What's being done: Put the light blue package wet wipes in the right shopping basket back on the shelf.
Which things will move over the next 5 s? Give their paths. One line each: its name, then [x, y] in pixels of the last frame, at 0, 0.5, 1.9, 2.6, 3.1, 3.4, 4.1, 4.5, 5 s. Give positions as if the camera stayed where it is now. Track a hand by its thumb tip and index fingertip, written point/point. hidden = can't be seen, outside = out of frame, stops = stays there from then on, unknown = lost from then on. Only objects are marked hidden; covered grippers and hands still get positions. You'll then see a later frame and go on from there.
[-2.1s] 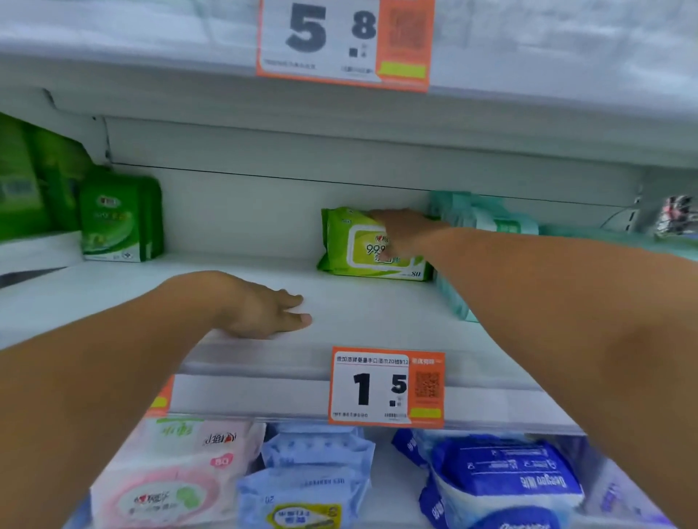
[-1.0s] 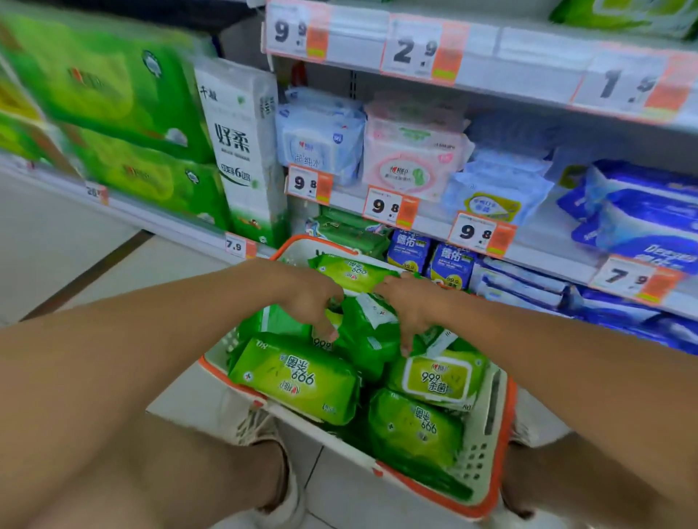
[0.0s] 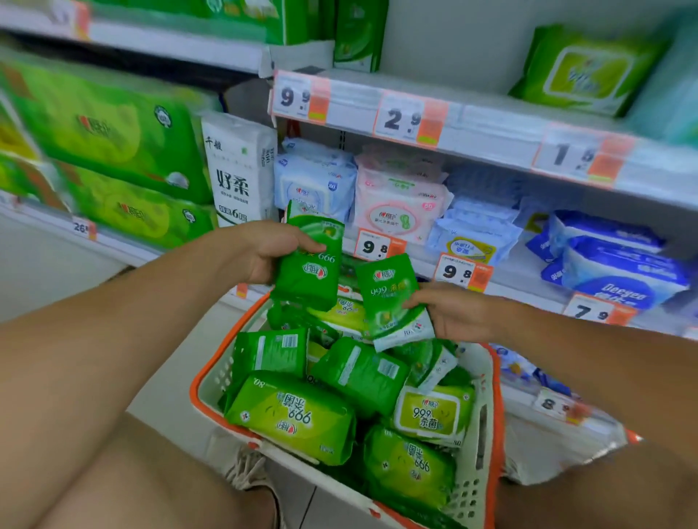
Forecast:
small dark-green wipes packet: [311, 260] [352, 272] [358, 212] [312, 201] [346, 177] [365, 179] hidden hidden hidden
small dark-green wipes packet: [393, 301] [437, 240] [416, 227] [367, 213] [397, 161] [395, 152] hidden hidden hidden
small dark-green wipes packet: [428, 362] [428, 362] [418, 354] [424, 322] [446, 168] [436, 163] [379, 25] [350, 32] [350, 39]
left hand: [324, 255]/[329, 260] [390, 257]/[405, 240] [412, 242]/[403, 219] [369, 224]/[352, 208] [417, 154]/[398, 149] [453, 195]/[420, 166] [341, 71]/[328, 96] [338, 65]/[335, 83] [349, 59]/[345, 72]
right hand: [403, 313]/[385, 309] [443, 234]/[420, 229] [414, 350]/[431, 336] [430, 323]/[441, 309] [449, 179]/[430, 171] [444, 183]/[419, 169] [363, 37]/[370, 32] [334, 42]/[353, 44] [352, 36]/[370, 35]

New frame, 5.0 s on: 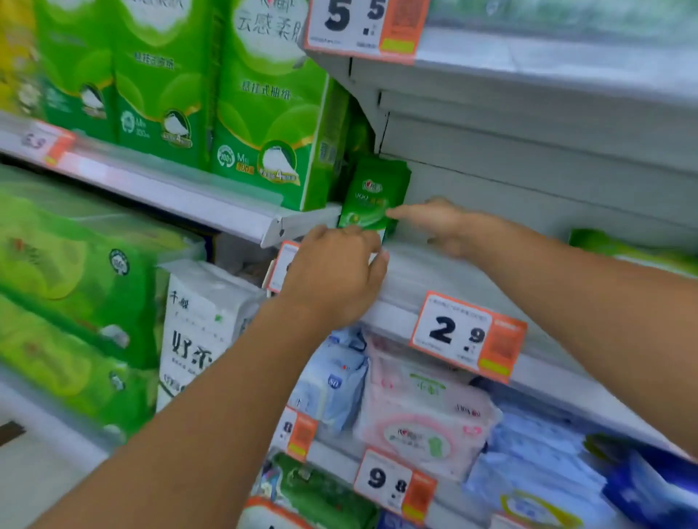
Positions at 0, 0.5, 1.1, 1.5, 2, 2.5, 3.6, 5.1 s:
left hand: [388, 244]/[376, 252] outside outside outside outside outside outside outside
right hand: [384, 210]/[400, 209] outside outside outside outside outside outside outside

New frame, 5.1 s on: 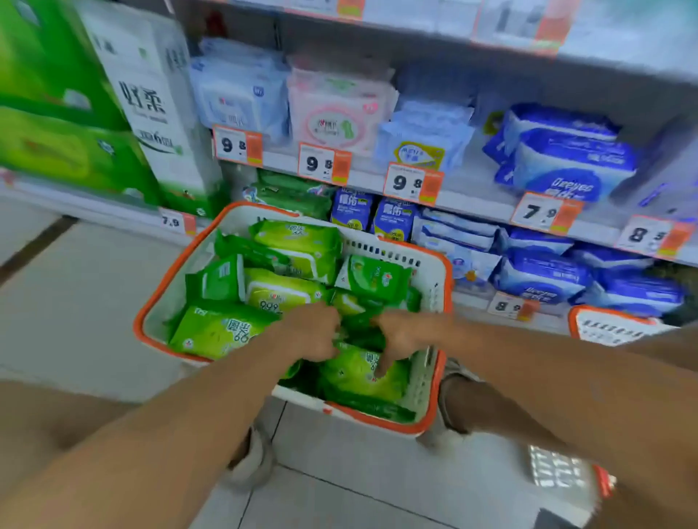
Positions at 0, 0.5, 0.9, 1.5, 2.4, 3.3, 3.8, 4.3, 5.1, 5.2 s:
large lime-green wet wipes pack: [365, 373] [363, 377] [355, 340] [430, 59] outside outside outside outside hidden hidden
large lime-green wet wipes pack: [227, 333] [227, 333] [227, 333] [227, 333] [227, 333] [227, 333] [232, 321] [369, 13] outside outside
left hand: [335, 351]/[333, 339] [295, 303]/[313, 294] [325, 288]/[317, 251] [396, 39]/[390, 46] outside [229, 234]/[203, 226] [243, 281]/[225, 283] outside outside outside
right hand: [369, 381]/[378, 345] [312, 361]/[329, 348] [351, 297]/[371, 298] outside outside [272, 286]/[277, 229] [287, 333]/[278, 301] outside outside outside

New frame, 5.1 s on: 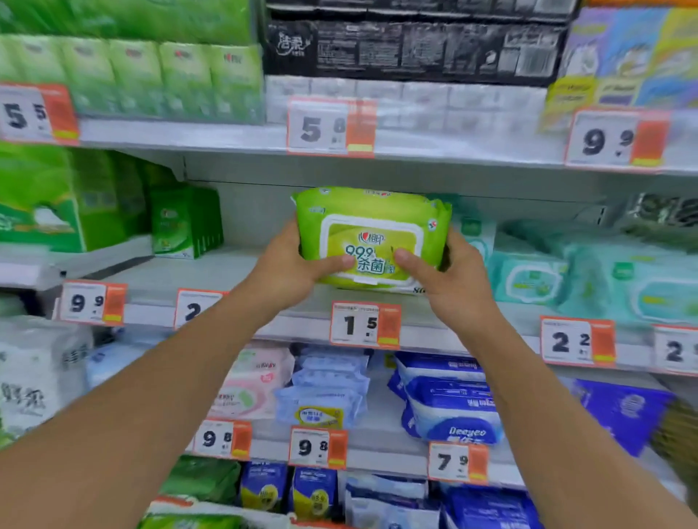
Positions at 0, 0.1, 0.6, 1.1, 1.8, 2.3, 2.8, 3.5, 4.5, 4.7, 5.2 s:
large lime-green wet wipes pack: [372, 240] [385, 256] [380, 252] [382, 275] stops
large lime-green wet wipes pack: outside outside outside outside outside [175, 434] [208, 234] [287, 238] hidden hidden hidden
left hand: [352, 263]/[333, 229] [368, 272]/[351, 247] [308, 310]/[296, 284] outside outside [118, 466]/[155, 407] [187, 250]/[154, 204] [223, 285]/[227, 295] outside outside outside
right hand: [395, 254]/[409, 231] [409, 276]/[422, 256] [372, 282]/[409, 246] outside/[241, 511] outside/[209, 520] [247, 421]/[264, 390] [201, 264]/[231, 202] [270, 252]/[265, 208] outside outside outside

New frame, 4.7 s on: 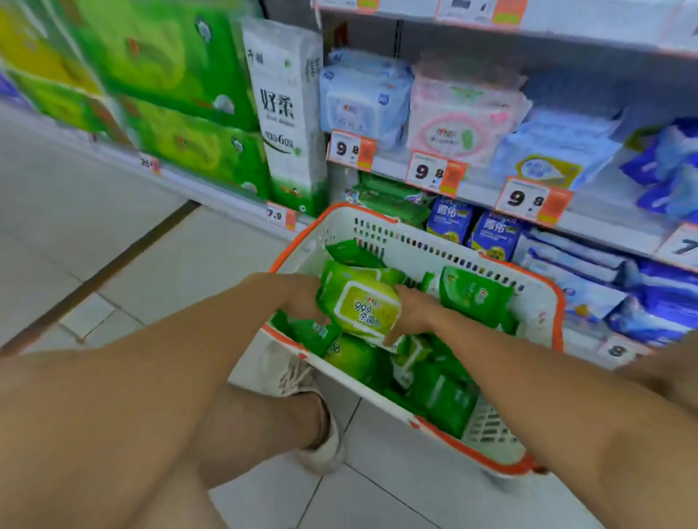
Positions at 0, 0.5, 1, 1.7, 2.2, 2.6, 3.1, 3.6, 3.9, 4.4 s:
large lime-green wet wipes pack: [361, 304] [380, 300] outside outside outside outside stops
large lime-green wet wipes pack: [352, 358] [352, 358] [352, 358] [352, 358] [352, 358] [352, 358] [352, 358] [353, 347] [399, 305] outside
left hand: [328, 324]/[319, 281] [359, 299]/[338, 257] outside outside [469, 7]/outside [436, 145]/[443, 127] [319, 318]/[329, 288] [337, 278]/[340, 260] [346, 256]/[349, 210] outside/[494, 16]
right hand: [379, 350]/[392, 291] [383, 322]/[400, 276] [564, 31]/outside outside outside [468, 43]/[471, 24] [346, 373]/[357, 333] [360, 349]/[369, 343] [438, 291]/[422, 287] outside

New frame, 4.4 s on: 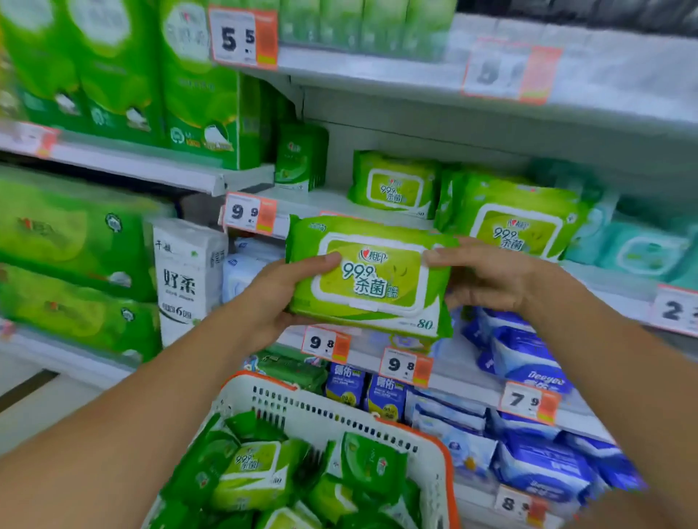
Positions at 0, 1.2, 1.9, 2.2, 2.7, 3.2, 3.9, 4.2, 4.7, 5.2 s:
large lime-green wet wipes pack: [369, 276] [389, 192] hidden hidden hidden [397, 167] stops
large lime-green wet wipes pack: [257, 473] [257, 473] [257, 473] [257, 473] [255, 472] [297, 418] [380, 239] [390, 218] [382, 195] [377, 191]
left hand: [339, 265]/[344, 268] [337, 231]/[338, 206] [244, 510]/[255, 479] [242, 504]/[253, 470] [208, 485]/[213, 461] [226, 369]/[198, 398] [330, 233]/[339, 230] [359, 216]/[341, 207] [350, 204]/[343, 185] [347, 230]/[333, 210]
right hand: [424, 254]/[409, 257] [385, 209]/[384, 158] [297, 475]/[307, 439] outside/[285, 526] [292, 490]/[297, 474] [323, 353]/[327, 362] [405, 238]/[411, 221] [411, 230]/[435, 191] [391, 207]/[415, 188] [397, 203]/[404, 161]

